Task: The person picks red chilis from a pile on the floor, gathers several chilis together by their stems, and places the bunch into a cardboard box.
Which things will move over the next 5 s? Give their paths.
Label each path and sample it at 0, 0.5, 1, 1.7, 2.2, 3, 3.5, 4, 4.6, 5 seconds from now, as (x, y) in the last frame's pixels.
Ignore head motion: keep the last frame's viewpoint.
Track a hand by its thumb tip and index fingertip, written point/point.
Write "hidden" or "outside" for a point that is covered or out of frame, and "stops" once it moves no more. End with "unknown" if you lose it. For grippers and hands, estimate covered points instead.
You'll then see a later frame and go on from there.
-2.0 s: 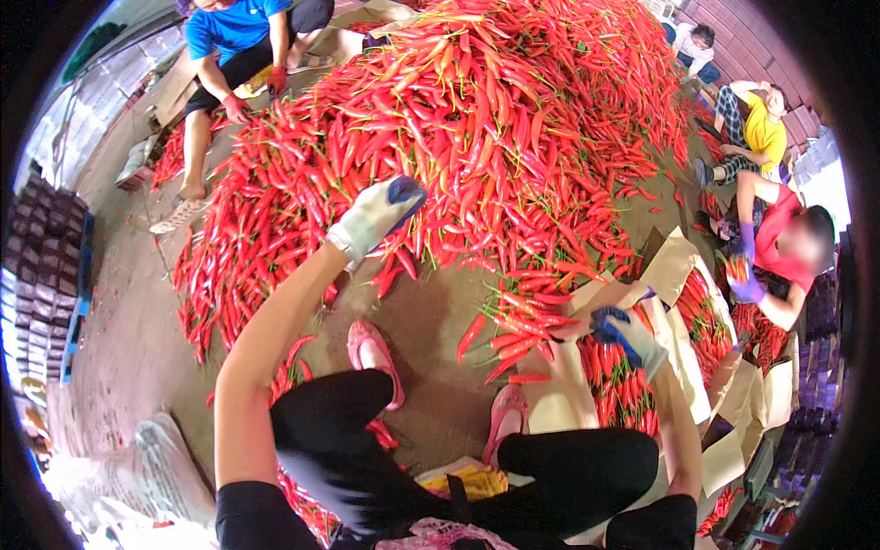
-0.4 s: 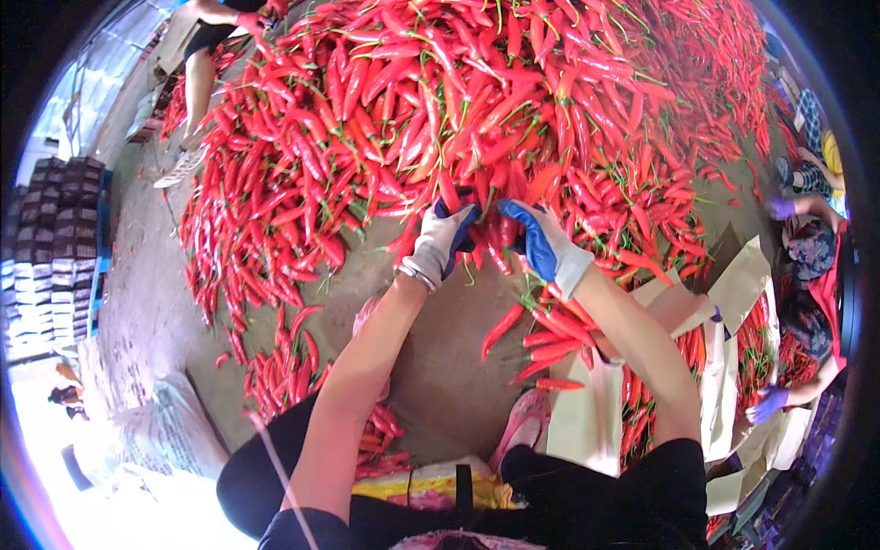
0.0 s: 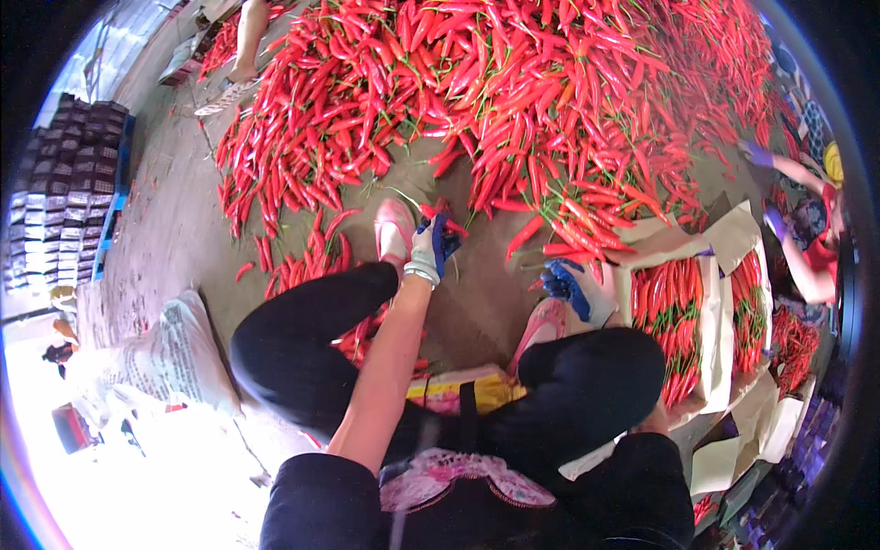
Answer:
bunch of red chilis: hidden hidden hidden (445, 260) (421, 239) (407, 256) (431, 255) (419, 256) (430, 240) (431, 237)
small orange-red chili: hidden (425, 215) (425, 215) (425, 215) (466, 220) (386, 202) stops
left hand: (441, 214)/(446, 212) (426, 262)/(434, 259) (396, 275)/(395, 271) (448, 275)/(442, 243) (426, 252)/(408, 231) (422, 262)/(415, 255) (440, 263)/(440, 259) (420, 258)/(424, 253) (441, 240)/(442, 230) (450, 244)/(443, 219)
right hand: (558, 263)/(548, 267) (507, 307)/(496, 305) (453, 263)/(474, 243) (465, 254)/(461, 247) (465, 260)/(460, 241) (474, 250)/(489, 238) (454, 277)/(461, 253) (456, 213)/(456, 190) (483, 192)/(491, 164) (476, 234)/(483, 210)

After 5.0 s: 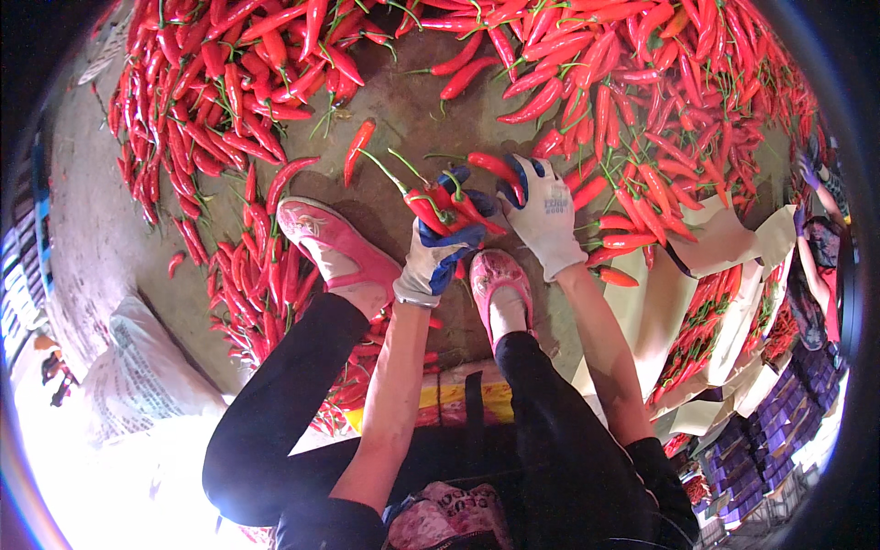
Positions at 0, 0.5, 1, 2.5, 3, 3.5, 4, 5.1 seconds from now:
bunch of red chilis: (447, 212) (463, 236) (463, 252) (443, 218) (509, 197) (454, 221) (422, 244) (389, 248)
straight red chili: hidden hidden hidden (516, 140) (516, 140) (516, 140) (516, 140) (441, 263)
left hand: (483, 233)/(462, 176) (492, 276)/(499, 220) (483, 294)/(495, 253) (463, 218)/(459, 188) (521, 206)/(516, 180) (462, 220)/(459, 193) (401, 246)/(417, 197) (352, 252)/(376, 191)
right hand: (508, 193)/(520, 156) (495, 231)/(470, 211) (574, 169)/(541, 152) (538, 192)/(542, 175) (563, 98)/(561, 61) (560, 156)/(571, 145) (480, 180)/(496, 136) (456, 245)/(452, 220)

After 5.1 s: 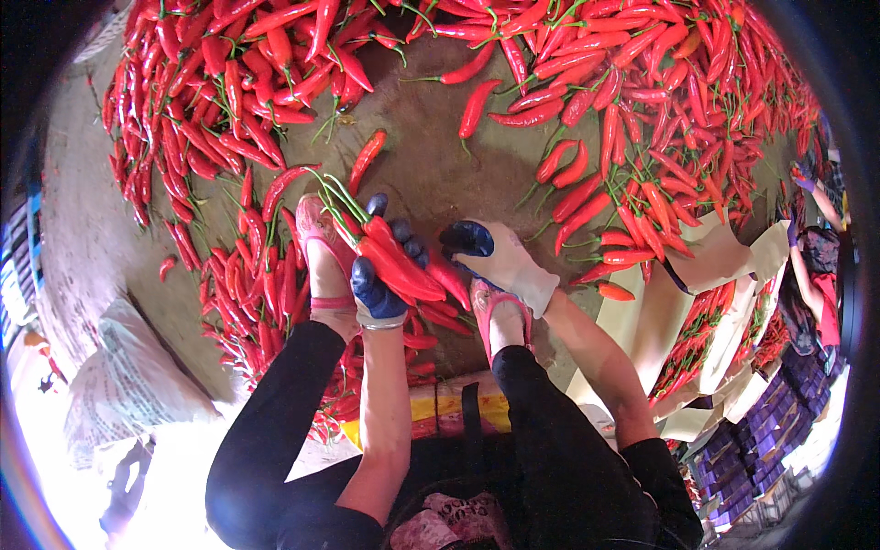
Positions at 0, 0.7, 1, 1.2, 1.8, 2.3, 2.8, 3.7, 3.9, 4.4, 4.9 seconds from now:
bunch of red chilis: (393, 261) (400, 237) (425, 233) (422, 234) (445, 211) (453, 217) (409, 225) (395, 232) (404, 202) (415, 226) (420, 218)
left hand: (355, 266)/(379, 201) (361, 237)/(384, 181) (392, 233)/(412, 180) (393, 230)/(411, 181) (430, 205)/(444, 166) (476, 240)/(468, 193) (419, 247)/(431, 199) (360, 242)/(382, 188) (414, 228)/(417, 192) (382, 250)/(429, 192) (387, 236)/(424, 188)
right hand: (459, 258)/(454, 232) (538, 101)/(536, 66) (530, 113)/(526, 97) (506, 142)/(507, 122) (564, 134)/(584, 97) (526, 189)/(505, 205) (438, 210)/(435, 214) (442, 156)/(435, 143) (422, 215)/(434, 161) (568, 92)/(578, 98) (564, 138)/(553, 129)

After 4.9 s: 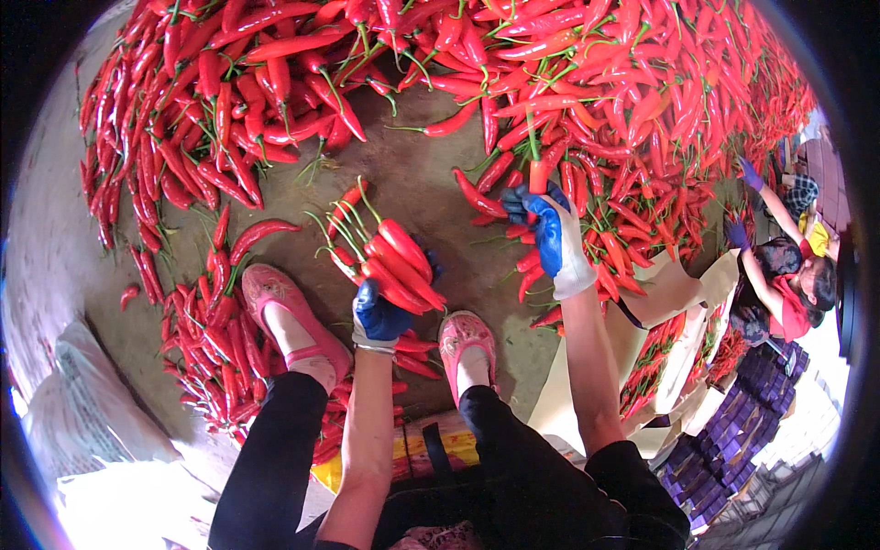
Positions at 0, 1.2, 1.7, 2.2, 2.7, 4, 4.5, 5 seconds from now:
bunch of red chilis: (396, 268) (398, 269) (394, 271) (347, 280) (344, 285) (390, 261) (383, 278) (373, 282)
left hand: (365, 285)/(399, 238) (367, 283)/(401, 241) (364, 286)/(399, 242) (296, 314)/(345, 242) (295, 315)/(342, 246) (351, 283)/(387, 243) (346, 303)/(377, 245) (329, 310)/(365, 246)
right hand: (534, 194)/(524, 184) (529, 157)/(535, 122) (537, 196)/(547, 167) (497, 272)/(484, 242) (498, 153)/(506, 116) (430, 315)/(438, 249) (456, 158)/(472, 143) (511, 236)/(512, 208)

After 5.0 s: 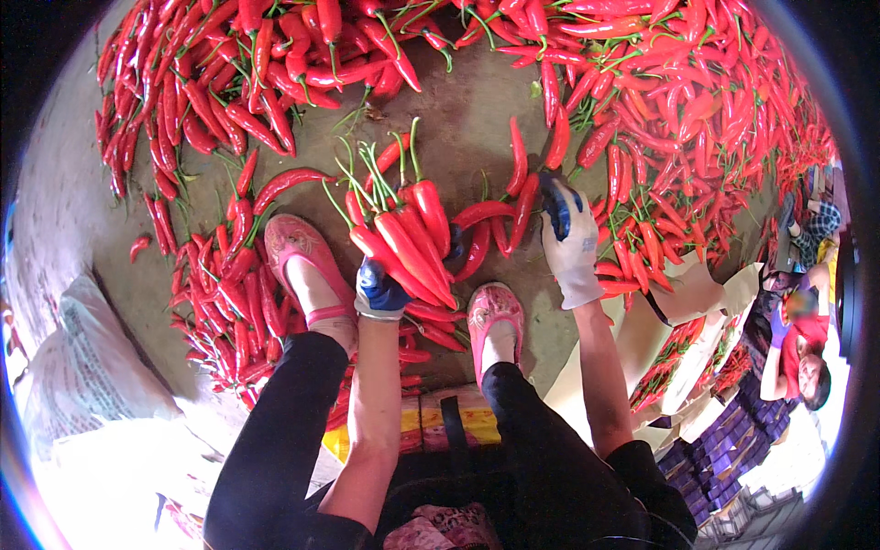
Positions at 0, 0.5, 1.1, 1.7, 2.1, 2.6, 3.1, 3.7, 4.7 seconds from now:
bunch of red chilis: (407, 243) (424, 247) (445, 250) (561, 205) (536, 165) (584, 201) (698, 391) (675, 365) (666, 377)
left hand: (358, 269)/(400, 205) (376, 277)/(405, 218) (419, 285)/(431, 203) (565, 263)/(550, 167) (532, 197)/(525, 133) (557, 239)/(558, 199) (652, 367)/(674, 346) (641, 368)/(653, 342) (651, 380)/(648, 375)
right hand: (551, 211)/(556, 182) (515, 231)/(525, 206) (503, 227)/(507, 202) (555, 235)/(575, 180) (510, 202)/(543, 140) (584, 229)/(581, 191) (692, 405)/(701, 384) (667, 379)/(675, 355) (673, 372)/(678, 360)

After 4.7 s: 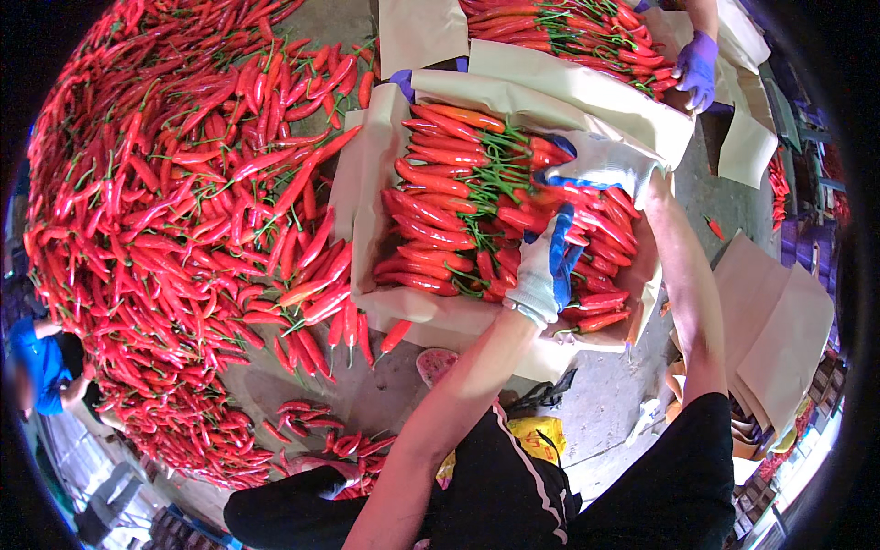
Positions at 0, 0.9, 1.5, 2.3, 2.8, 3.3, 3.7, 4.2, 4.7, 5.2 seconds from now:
left hand: (554, 218)/(557, 208) (529, 298)/(543, 277) (503, 327)/(519, 302) (456, 360)/(476, 327) (424, 388)/(439, 359) (413, 393)/(427, 365) stops
right hand: (544, 175)/(548, 136) (537, 198)/(534, 166) (528, 192)/(526, 166) (562, 172)/(560, 154) (553, 235)/(563, 200) (523, 269)/(523, 233) (511, 238)/(519, 204) (555, 193)/(559, 155) (563, 192)/(570, 162) (515, 246)/(520, 213)

